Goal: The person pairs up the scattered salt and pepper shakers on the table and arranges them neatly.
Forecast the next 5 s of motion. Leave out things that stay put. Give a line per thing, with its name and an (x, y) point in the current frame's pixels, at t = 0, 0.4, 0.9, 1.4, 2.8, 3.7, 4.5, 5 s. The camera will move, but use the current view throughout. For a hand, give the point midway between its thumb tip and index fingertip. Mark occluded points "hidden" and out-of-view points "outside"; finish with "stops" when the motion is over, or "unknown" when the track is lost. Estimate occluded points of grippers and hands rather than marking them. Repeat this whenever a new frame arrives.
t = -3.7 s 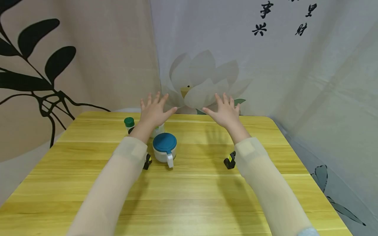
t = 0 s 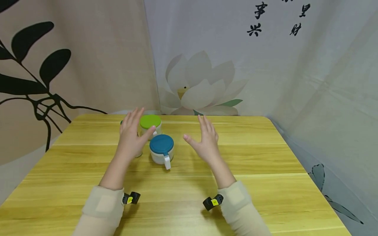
left hand: (146, 117) (141, 119) (135, 123) (130, 124) (131, 129) stops
right hand: (188, 125) (185, 127) (180, 131) (174, 135) (166, 141) (161, 142) stops

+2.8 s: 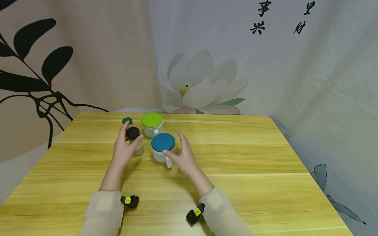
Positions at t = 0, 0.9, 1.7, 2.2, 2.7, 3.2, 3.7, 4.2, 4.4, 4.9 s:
right hand: (168, 139) (163, 141) stops

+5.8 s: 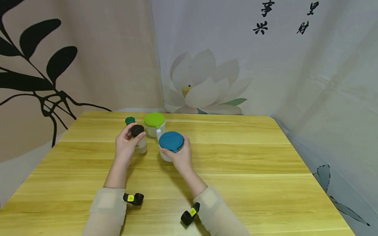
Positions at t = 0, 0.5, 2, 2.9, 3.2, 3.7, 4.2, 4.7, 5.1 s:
seasoning jar with blue lid: (171, 146) (174, 145) (189, 144) (200, 145) (204, 146) (209, 146) (214, 146) (219, 148) (224, 148)
shaker with black cap: (139, 139) (143, 138) (157, 138) (170, 139) (175, 140) (180, 141) (186, 141) (192, 141) (195, 143)
left hand: (138, 128) (141, 127) (156, 129) (170, 131) (175, 132) (181, 133) (187, 132) (193, 132) (197, 134)
right hand: (169, 141) (172, 139) (186, 138) (197, 139) (201, 140) (207, 141) (212, 141) (217, 142) (222, 143)

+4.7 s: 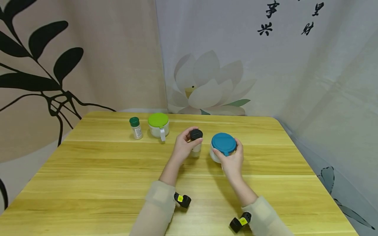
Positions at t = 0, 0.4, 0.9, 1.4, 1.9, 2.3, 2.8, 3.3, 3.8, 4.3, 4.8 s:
seasoning jar with blue lid: (223, 148) (227, 149) (234, 149) (237, 151) (240, 153) (242, 153) (243, 155) stops
shaker with black cap: (196, 142) (199, 143) (203, 144) (207, 144) (212, 145) (215, 147) (219, 147) (221, 149) stops
left hand: (197, 133) (201, 134) (205, 135) (209, 135) (214, 137) (217, 138) (222, 138) (224, 140) stops
right hand: (221, 143) (225, 144) (232, 144) (236, 146) (239, 148) (241, 148) (242, 150) stops

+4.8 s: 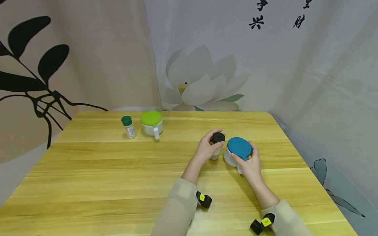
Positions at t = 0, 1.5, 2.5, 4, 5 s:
left hand: (219, 136) (216, 134) (212, 133) (196, 130) (180, 128)
right hand: (237, 148) (238, 145) (238, 141) (232, 134) (222, 128)

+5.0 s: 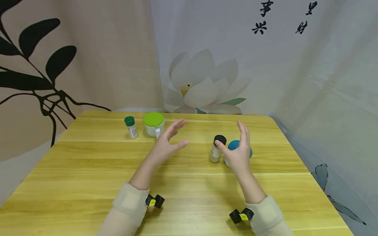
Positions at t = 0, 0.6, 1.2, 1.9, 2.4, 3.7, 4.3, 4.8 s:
left hand: (182, 130) (168, 123) (160, 120) (144, 117) (139, 116) (127, 116) stops
right hand: (223, 131) (216, 129) (203, 126) (194, 126) (189, 126) (174, 122) (166, 121) (163, 121)

